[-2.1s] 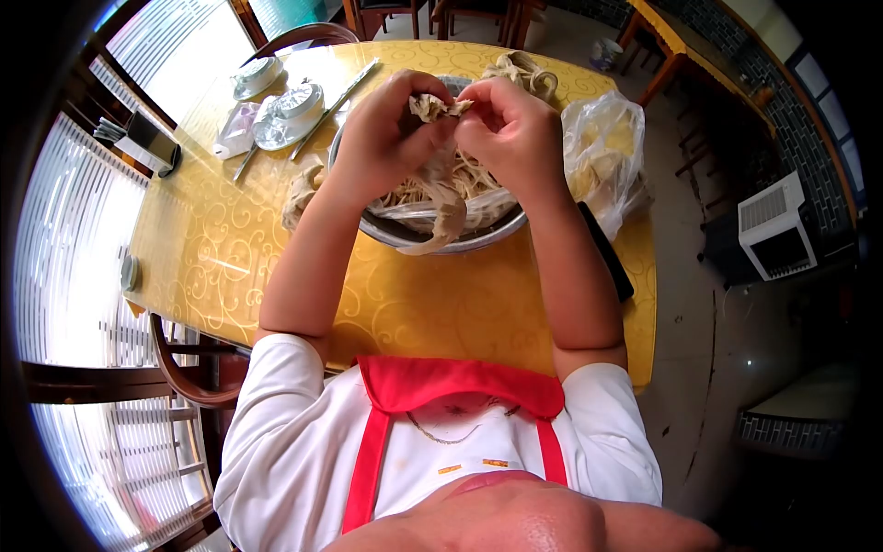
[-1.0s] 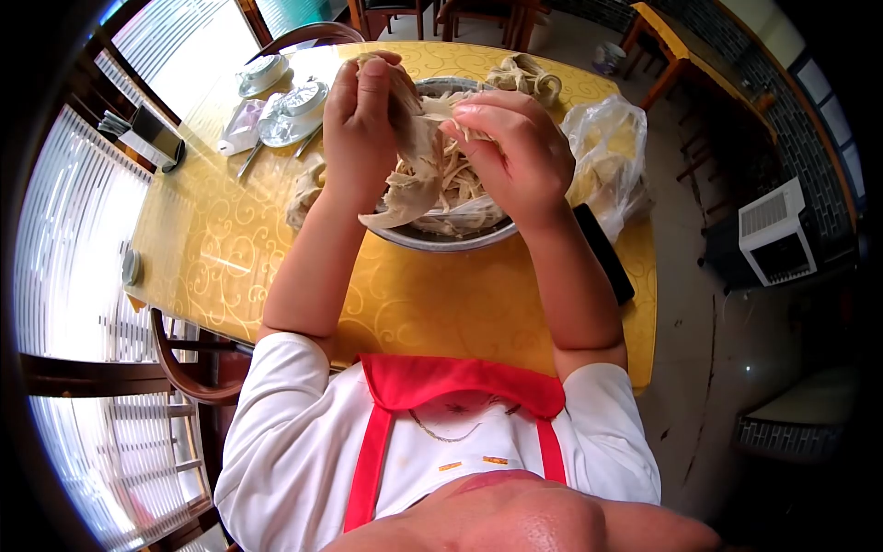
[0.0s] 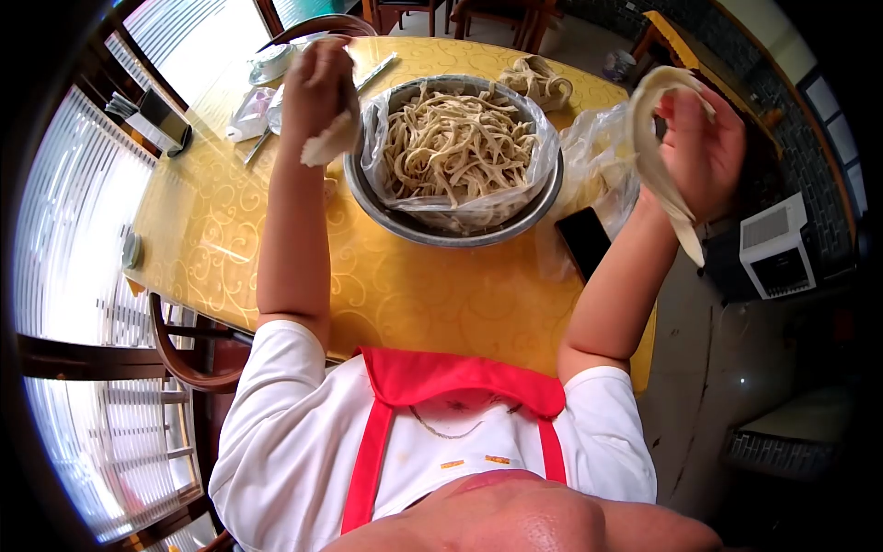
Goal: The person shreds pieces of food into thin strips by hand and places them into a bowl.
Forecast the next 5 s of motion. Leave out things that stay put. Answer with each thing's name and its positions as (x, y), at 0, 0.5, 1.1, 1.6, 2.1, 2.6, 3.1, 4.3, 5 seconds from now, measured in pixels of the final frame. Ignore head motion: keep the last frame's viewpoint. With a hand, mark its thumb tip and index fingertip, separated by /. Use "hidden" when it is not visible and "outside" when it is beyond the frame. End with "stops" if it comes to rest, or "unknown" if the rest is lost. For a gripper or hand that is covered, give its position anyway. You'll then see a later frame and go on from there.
pale beige piece of food: (646, 145) (500, 146) (481, 133) (470, 139) (485, 123) (489, 129) (503, 108) (481, 97) (486, 95)
left hand: (339, 47)/(346, 46) (450, 111)/(445, 91) (459, 112)/(459, 103) (459, 105)/(462, 102) (452, 123)/(457, 109) (454, 124)/(456, 114) (434, 110)/(447, 100) (467, 109)/(470, 104) (474, 123)/(470, 113)
right hand: (683, 94)/(699, 90) (529, 102)/(536, 79) (467, 128)/(481, 100) (484, 125)/(481, 103) (480, 128)/(482, 102) (481, 129)/(481, 107) (548, 79)/(546, 68) (494, 99)/(483, 68) (489, 121)/(488, 106)

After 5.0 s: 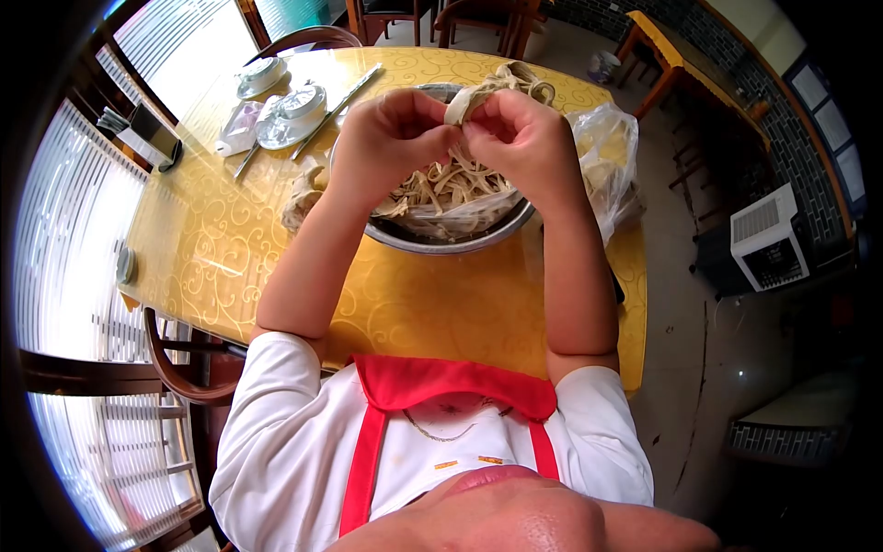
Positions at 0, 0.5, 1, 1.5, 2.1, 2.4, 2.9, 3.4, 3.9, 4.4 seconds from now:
pale beige piece of food: (465, 103) (462, 109) (447, 115) (449, 110) (460, 103) (460, 108) (459, 103) (445, 111) (431, 115) (320, 65)
left hand: (453, 132)/(450, 122) (444, 143)/(448, 126) (380, 81)/(388, 72) (437, 116)/(442, 106) (450, 133)/(444, 113) (439, 139)/(439, 122) (442, 136)/(444, 112) (429, 139)/(431, 118) (390, 86)/(398, 79) (270, 62)/(275, 52)
right hand: (468, 129)/(467, 114) (470, 123)/(472, 110) (544, 88)/(550, 85) (468, 119)/(466, 100) (463, 127)/(460, 112) (471, 144)/(469, 125) (467, 137)/(481, 129) (453, 144)/(461, 131) (489, 120)/(484, 118) (636, 85)/(630, 87)

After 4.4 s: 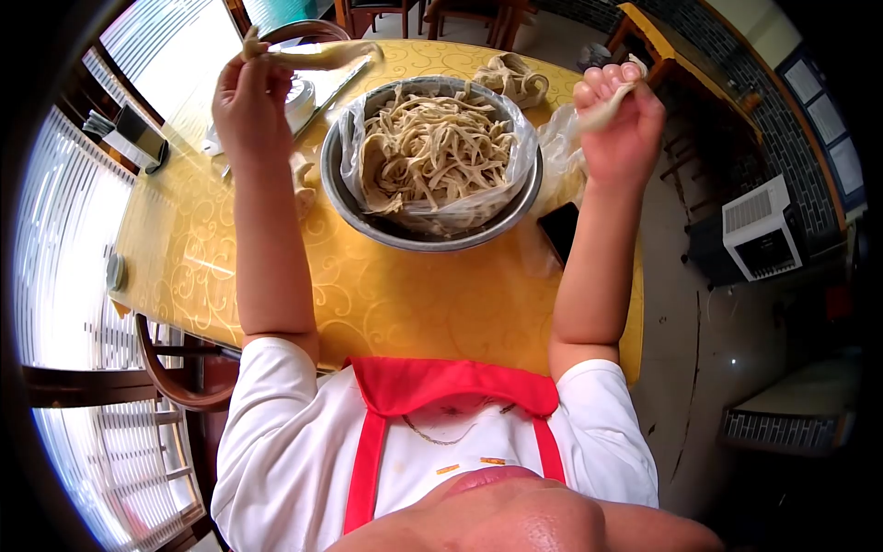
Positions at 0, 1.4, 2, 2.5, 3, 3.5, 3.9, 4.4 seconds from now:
pale beige piece of food: (310, 58) (431, 117) (428, 115) (463, 107) (457, 140) (451, 99) (458, 94) (474, 95)
left hand: (258, 56)/(264, 45) (424, 107)/(424, 105) (430, 123)/(433, 70) (460, 136)/(458, 95) (439, 116)/(445, 115) (429, 105)/(436, 101) (449, 131)/(445, 110) (460, 139)/(458, 84)
right hand: (640, 80)/(634, 82) (468, 109)/(457, 109) (454, 131)/(451, 102) (466, 104)/(469, 91) (459, 116)/(472, 95) (448, 128)/(463, 110) (462, 124)/(468, 112) (474, 113)/(481, 101)

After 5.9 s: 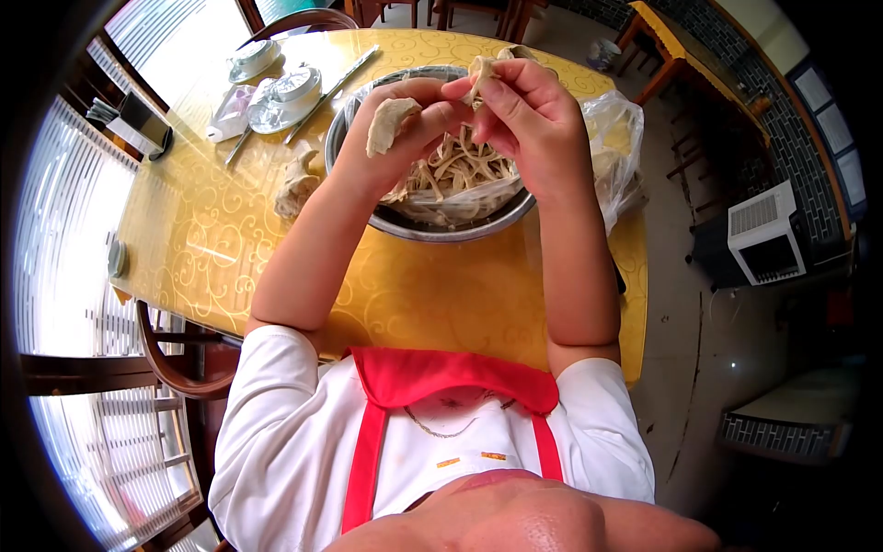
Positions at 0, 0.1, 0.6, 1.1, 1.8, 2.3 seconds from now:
pale beige piece of food: (435, 110) (434, 111) (433, 125) (461, 113) (455, 116) (453, 108)
left hand: (460, 109)/(468, 109) (455, 106)/(463, 110) (447, 121)/(435, 62) (454, 141)/(469, 76) (445, 91)/(444, 86) (447, 96)/(440, 93)
right hand: (491, 78)/(476, 79) (488, 78)/(471, 81) (492, 115)/(478, 93) (462, 120)/(451, 87) (461, 97)/(466, 96) (464, 96)/(467, 87)

